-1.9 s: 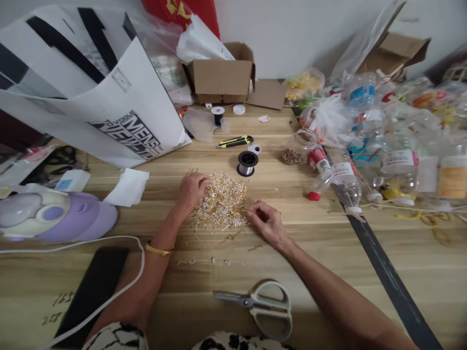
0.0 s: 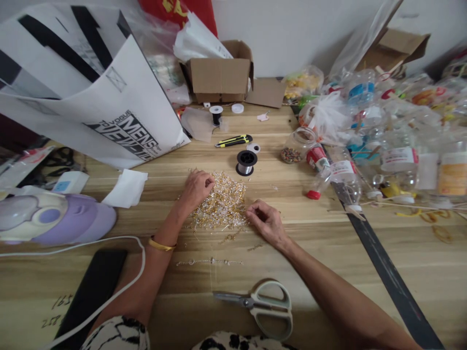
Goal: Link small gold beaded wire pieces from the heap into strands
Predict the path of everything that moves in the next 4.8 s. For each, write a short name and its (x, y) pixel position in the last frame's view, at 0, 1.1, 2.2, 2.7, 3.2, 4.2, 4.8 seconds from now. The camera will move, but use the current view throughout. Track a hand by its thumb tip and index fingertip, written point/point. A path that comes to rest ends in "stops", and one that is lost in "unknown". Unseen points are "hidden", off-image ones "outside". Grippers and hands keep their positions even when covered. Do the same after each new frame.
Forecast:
small gold beaded wire piece: (215, 182) (224, 203) (223, 199) (221, 200) (220, 199) (221, 198) (235, 218)
left hand: (212, 183)/(215, 186) (221, 200)/(221, 198) (226, 198)/(221, 197) (221, 200)/(220, 202) (221, 199)/(221, 199) (223, 198)/(221, 198) (234, 220)/(236, 223)

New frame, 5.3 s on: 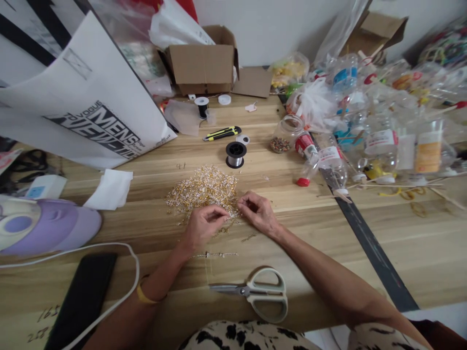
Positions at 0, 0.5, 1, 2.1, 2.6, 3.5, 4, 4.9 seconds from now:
gold beaded wire strand: (236, 203) (235, 204) (231, 213) stops
left hand: (228, 217)/(230, 217) (225, 209)/(223, 210) (226, 212)/(225, 210) (229, 215)/(226, 212) (229, 216)/(228, 212) stops
right hand: (238, 206)/(239, 209) (238, 205)/(239, 209) (235, 216)/(234, 218) stops

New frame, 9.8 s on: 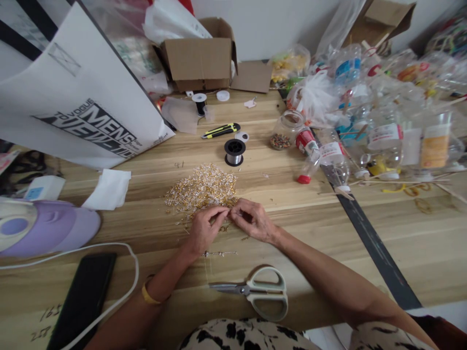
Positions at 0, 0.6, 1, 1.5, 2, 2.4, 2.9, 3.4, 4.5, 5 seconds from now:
left hand: (227, 213)/(231, 214) (227, 213)/(231, 214) (227, 212)/(231, 214) (227, 213)/(231, 215) (228, 214)/(231, 215) (228, 214)/(229, 218) (230, 216)/(230, 221) (226, 213)/(225, 219) stops
right hand: (234, 216)/(233, 220) (234, 216)/(234, 220) (234, 215)/(234, 219) (233, 215)/(233, 218) (233, 215)/(232, 218) (233, 212)/(232, 217) (235, 214)/(232, 206) (235, 216)/(240, 221) (236, 210)/(236, 208) (230, 220)/(227, 219)

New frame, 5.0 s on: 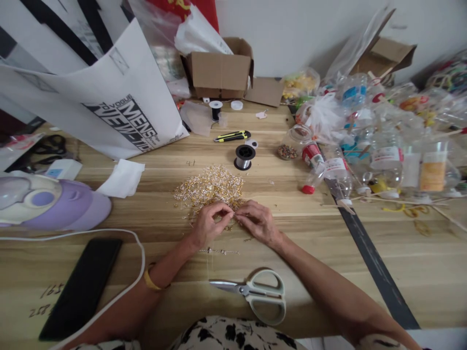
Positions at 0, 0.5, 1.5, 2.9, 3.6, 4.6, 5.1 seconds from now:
gold beaded wire strand: (234, 214) (235, 215) (236, 212) (238, 211) (239, 208) (242, 203) (246, 200)
left hand: (232, 213)/(232, 218) (218, 200)/(219, 204) (178, 188)/(180, 189) (184, 189)/(187, 189) stops
right hand: (238, 217)/(235, 217) (240, 216)/(238, 218) (240, 214)/(239, 217) (242, 211)/(241, 213) (242, 209)/(241, 211) (245, 204)/(243, 206) (249, 200)/(248, 203)

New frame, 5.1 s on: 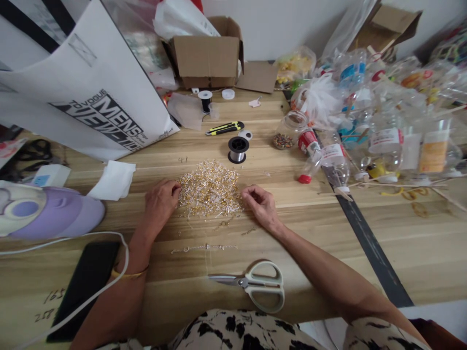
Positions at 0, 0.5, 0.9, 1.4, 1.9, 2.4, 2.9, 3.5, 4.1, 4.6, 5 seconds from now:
left hand: (179, 188)/(181, 190) (178, 188)/(180, 190) (180, 188)/(181, 190) (178, 190)/(182, 188) (181, 192)/(186, 188) (181, 191)/(185, 189) (200, 202)/(204, 191) (208, 214)/(202, 192) (210, 225)/(204, 200) (198, 218)/(190, 195) (195, 217)/(189, 197)

